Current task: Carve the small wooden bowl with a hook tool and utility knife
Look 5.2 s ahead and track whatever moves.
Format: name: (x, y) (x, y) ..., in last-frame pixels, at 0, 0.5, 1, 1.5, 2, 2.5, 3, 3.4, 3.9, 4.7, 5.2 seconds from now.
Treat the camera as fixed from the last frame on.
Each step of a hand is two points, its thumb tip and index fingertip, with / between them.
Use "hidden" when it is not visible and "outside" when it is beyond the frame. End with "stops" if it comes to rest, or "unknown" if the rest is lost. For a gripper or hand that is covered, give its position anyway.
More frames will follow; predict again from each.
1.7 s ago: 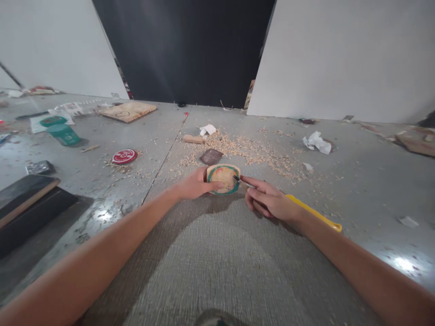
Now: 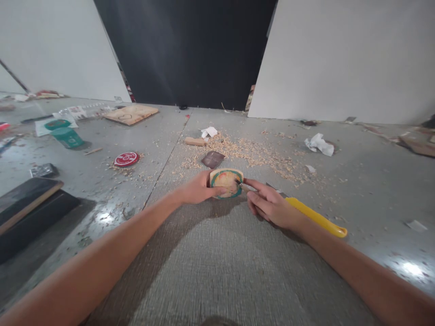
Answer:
wooden-handled hook carving tool: (249, 188) (249, 189) (249, 188) (249, 189) (247, 189) (249, 189) (249, 189) (248, 190) (263, 174) (240, 156) (240, 156)
yellow utility knife: (305, 209) (305, 209) (305, 209) (305, 209) (305, 209) (305, 209) (305, 209) (305, 209) (300, 206) (292, 200) (260, 192)
left hand: (231, 192)/(233, 185) (231, 192)/(233, 185) (231, 193)/(233, 184) (230, 192)/(232, 184) (230, 192)/(232, 185) (230, 192)/(232, 184) (230, 192)/(231, 186) (230, 191)/(230, 179) (228, 190)/(224, 176) (226, 193)/(227, 185) (224, 186)/(227, 172)
right hand: (246, 193)/(239, 182) (246, 192)/(240, 182) (246, 193)/(240, 182) (246, 192)/(240, 182) (246, 193)/(239, 183) (245, 193)/(239, 182) (246, 193)/(239, 181) (248, 192)/(245, 184) (265, 168)/(258, 164) (269, 186)/(270, 189) (246, 189)/(236, 182)

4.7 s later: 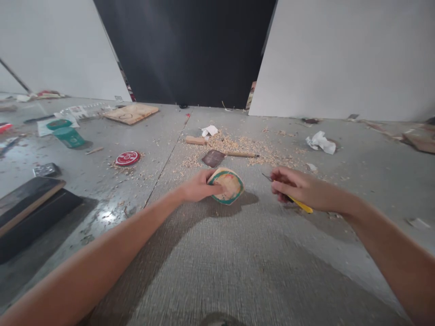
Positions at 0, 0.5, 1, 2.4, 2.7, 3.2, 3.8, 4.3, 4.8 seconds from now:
small wooden bowl with green rim: (226, 186) (226, 187) (223, 179) (217, 179) (218, 179) (218, 182) (217, 182) (216, 181) hidden
yellow utility knife: (293, 198) (261, 190) (254, 193) (275, 179) (261, 192) (249, 196) (248, 198) (248, 195) (247, 194)
left hand: (227, 192)/(228, 184) (225, 185)/(227, 171) (233, 200)/(227, 167) (225, 196)/(223, 171) (225, 195)/(223, 172) (233, 198)/(224, 176) (235, 195)/(220, 175) (232, 191)/(219, 175) unknown
right hand: (270, 184)/(270, 187) (247, 188)/(237, 181) (241, 191)/(231, 177) (260, 177)/(256, 167) (246, 191)/(239, 180) (240, 198)/(234, 185) stops

